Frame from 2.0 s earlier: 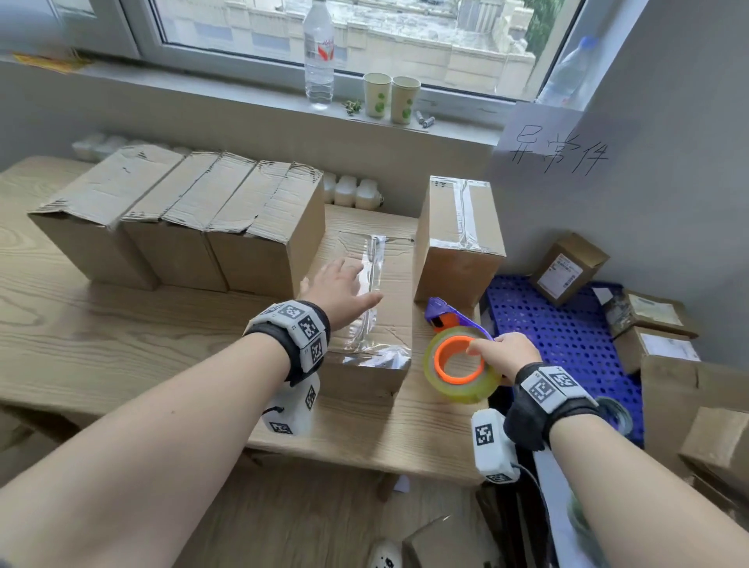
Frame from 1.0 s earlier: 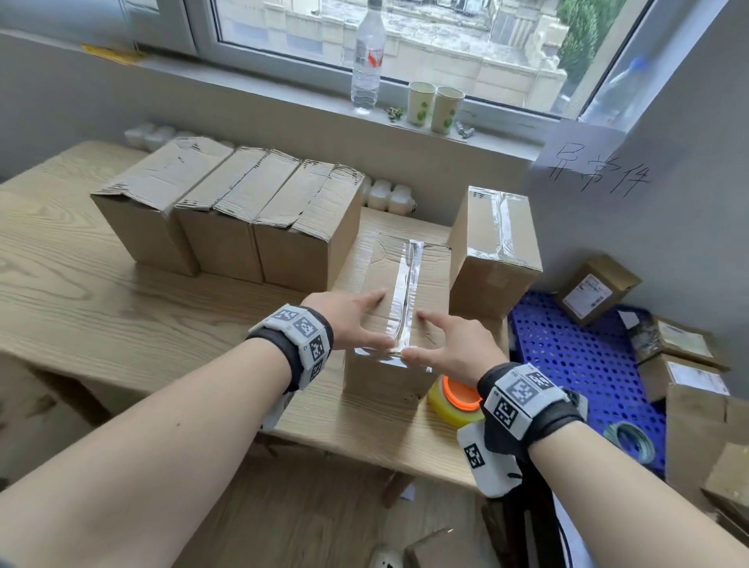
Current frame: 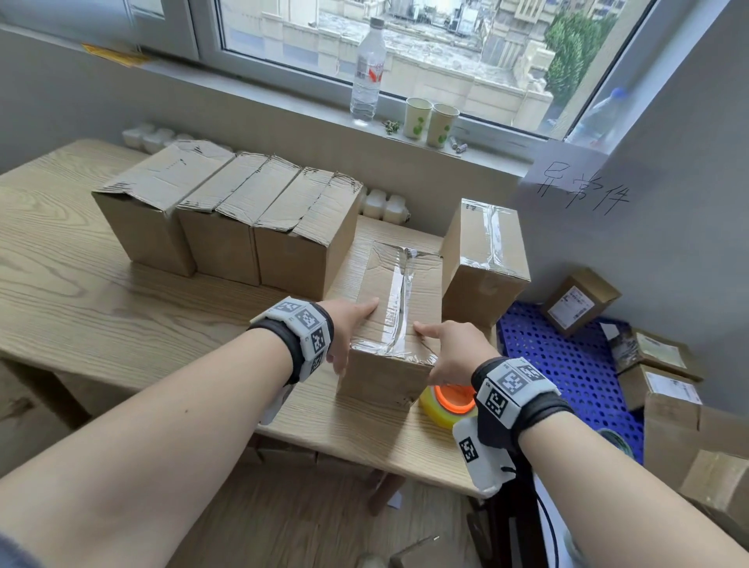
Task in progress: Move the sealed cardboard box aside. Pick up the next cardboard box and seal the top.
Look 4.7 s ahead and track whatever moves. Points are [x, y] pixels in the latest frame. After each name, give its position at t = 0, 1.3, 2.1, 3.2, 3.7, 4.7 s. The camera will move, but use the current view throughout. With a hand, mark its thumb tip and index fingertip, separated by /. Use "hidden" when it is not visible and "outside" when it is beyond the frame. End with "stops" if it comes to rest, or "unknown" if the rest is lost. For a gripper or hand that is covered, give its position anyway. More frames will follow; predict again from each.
taped cardboard box: [393, 319] [355, 348] [337, 345] [388, 324] stops
blue and orange tape dispenser: [448, 402] [448, 402] [448, 402] [448, 402] [448, 402] [564, 339]
left hand: [340, 372]/[375, 295] [316, 350]/[281, 329] [289, 316]/[247, 331] [371, 333]/[361, 278] [415, 301]/[406, 267] [461, 280]/[457, 269]
right hand: [433, 379]/[414, 323] [388, 308]/[415, 269] [417, 312]/[403, 301] [420, 351]/[422, 349] [475, 320]/[472, 317] [486, 343]/[500, 339]

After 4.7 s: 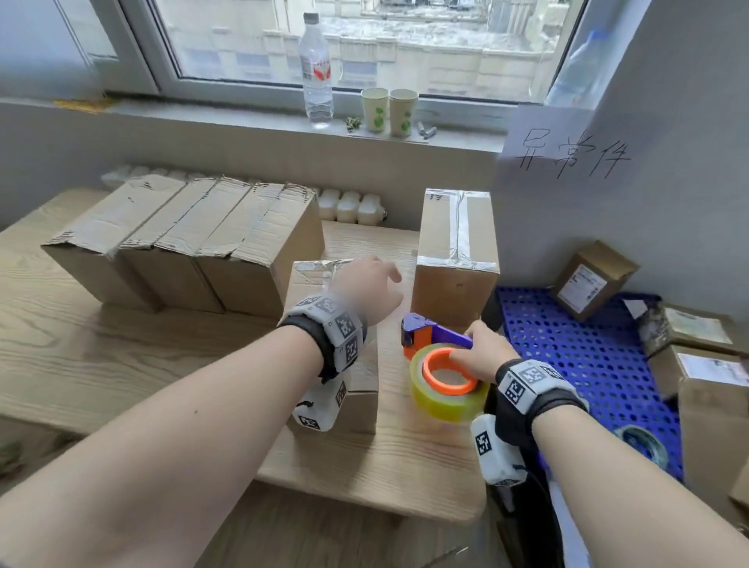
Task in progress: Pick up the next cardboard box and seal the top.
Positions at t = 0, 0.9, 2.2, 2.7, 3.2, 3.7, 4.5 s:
blue and orange tape dispenser: [445, 370] [340, 324] [249, 368] [299, 380] [343, 410] [348, 407] [354, 400]
left hand: [402, 288]/[401, 275] [293, 281]/[295, 289] [237, 339]/[232, 345] [212, 344]/[206, 359] [250, 372]/[234, 400] [267, 379]/[259, 407] [296, 371]/[273, 396]
right hand: [447, 353]/[465, 346] [376, 317]/[368, 267] [311, 356]/[289, 293] [348, 362]/[285, 307] [363, 393]/[311, 350] [373, 391]/[317, 355] [363, 381]/[309, 355]

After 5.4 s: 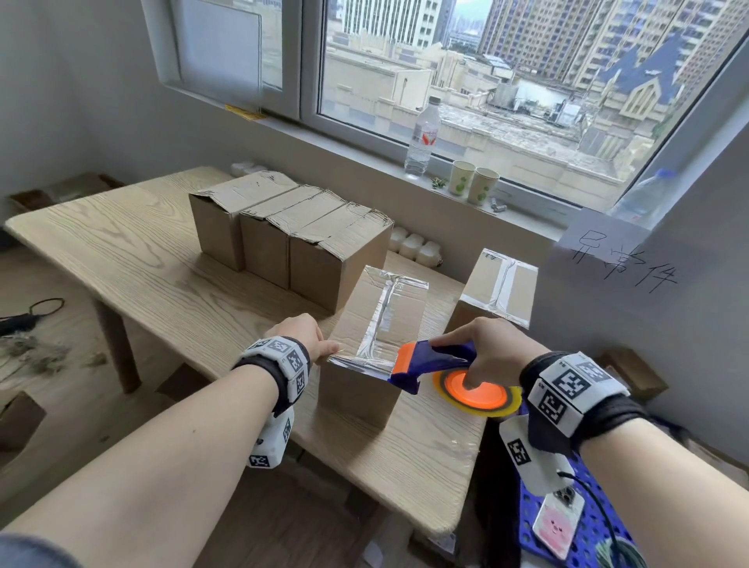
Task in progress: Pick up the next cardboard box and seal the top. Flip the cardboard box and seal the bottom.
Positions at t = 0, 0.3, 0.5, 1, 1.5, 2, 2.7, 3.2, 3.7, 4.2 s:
blue and orange tape dispenser: [461, 378] [459, 378] [462, 381] [459, 386] [497, 411] [466, 405] [474, 441] [438, 412] [433, 433] [433, 433]
left hand: [340, 342]/[318, 360] [363, 350]/[348, 314] [394, 361]/[363, 312] [396, 360]/[364, 314] [396, 359]/[364, 314] [396, 360]/[365, 313] [396, 357]/[364, 312] [359, 322]/[344, 296] [356, 318]/[359, 291] [359, 354]/[368, 308]
right hand: [471, 385]/[426, 341] [469, 383]/[423, 341] [473, 385]/[427, 342] [477, 393]/[435, 343] [515, 420]/[464, 370] [480, 400]/[430, 366] [479, 424]/[446, 398] [440, 400]/[446, 406] [432, 367]/[447, 351] [354, 356]/[384, 330]

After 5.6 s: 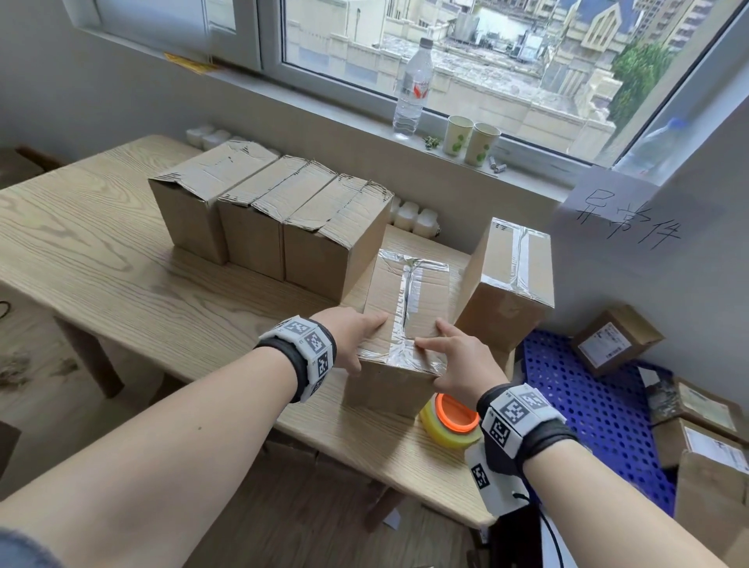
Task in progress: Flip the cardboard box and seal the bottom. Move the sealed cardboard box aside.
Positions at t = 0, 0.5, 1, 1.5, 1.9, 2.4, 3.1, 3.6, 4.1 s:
taped cardboard box: [401, 328] [402, 324] [423, 256] [448, 242] [447, 249] [449, 240] stops
cardboard box with worn flaps: [337, 234] [337, 234] [337, 234] [337, 234] [337, 234] [337, 234] [340, 234] [335, 257] [323, 282]
left hand: [359, 372]/[387, 310] [384, 313]/[359, 302] [410, 255]/[398, 238] [433, 242]/[426, 217] [431, 238]/[423, 216] [349, 194]/[345, 182] [311, 233]/[304, 205] [289, 237]/[285, 219] [288, 248]/[265, 232]
right hand: [441, 381]/[413, 337] [415, 340]/[442, 302] [449, 263]/[452, 237] [478, 259]/[465, 240] [477, 251]/[471, 244] [418, 207]/[408, 205] [366, 208]/[384, 182] [357, 219]/[374, 211] [358, 256]/[374, 236]

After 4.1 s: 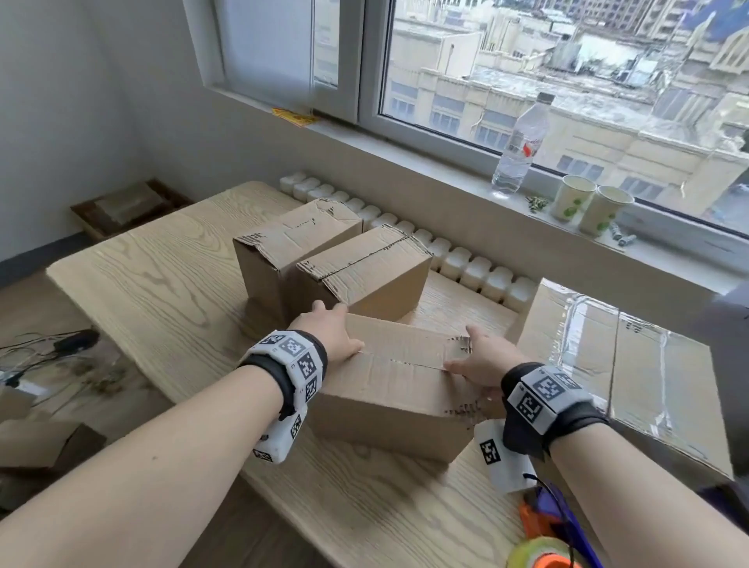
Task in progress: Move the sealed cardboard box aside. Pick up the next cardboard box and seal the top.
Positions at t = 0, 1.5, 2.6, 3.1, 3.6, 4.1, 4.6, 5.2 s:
blue and orange tape dispenser: [548, 541] outside [558, 434] [505, 390] [448, 354] [448, 376] stops
cardboard box with worn flaps: [398, 381] [417, 417] stops
left hand: [363, 341]/[340, 315] [598, 510]/[592, 492] [499, 345]/[495, 372] [427, 348]/[423, 348] [370, 318]/[364, 314] [335, 319]/[322, 322] [340, 339]/[328, 342] [355, 319]/[348, 337]
right hand: [444, 360]/[464, 330] outside/[577, 563] [581, 463]/[589, 408] [507, 411]/[514, 358] [431, 366]/[430, 304] [413, 369]/[403, 318] [418, 369]/[398, 324] [421, 364]/[397, 325]

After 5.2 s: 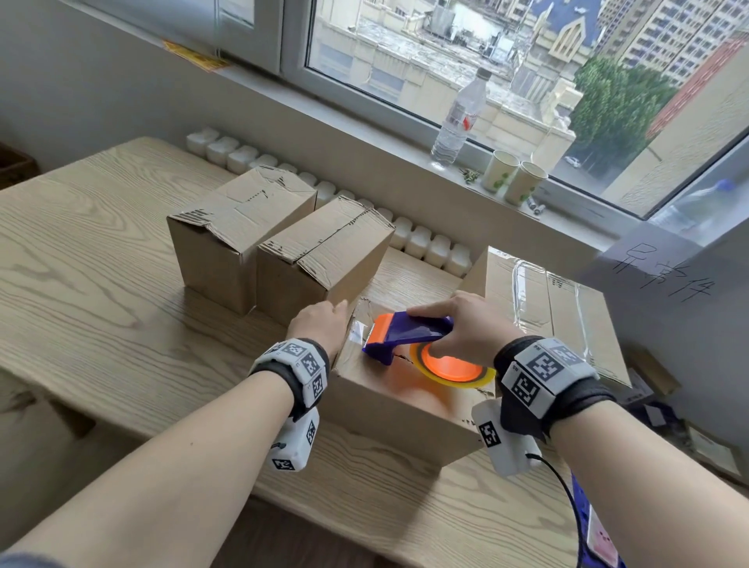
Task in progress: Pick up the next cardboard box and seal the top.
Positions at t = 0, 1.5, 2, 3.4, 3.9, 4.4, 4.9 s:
blue and orange tape dispenser: [435, 349] [531, 389] [535, 391] [584, 428] [614, 449] [572, 437] [565, 454]
left hand: [343, 301]/[330, 319] [442, 357]/[436, 315] [450, 361]/[446, 321] [512, 379]/[518, 349] [521, 383]/[517, 352] [501, 396]/[512, 344] [502, 399]/[508, 340]
right hand: [432, 340]/[400, 304] [533, 386]/[493, 339] [545, 383]/[499, 339] [597, 437]/[556, 380] [633, 463]/[597, 400] [591, 432]/[544, 394] [566, 435]/[532, 406]

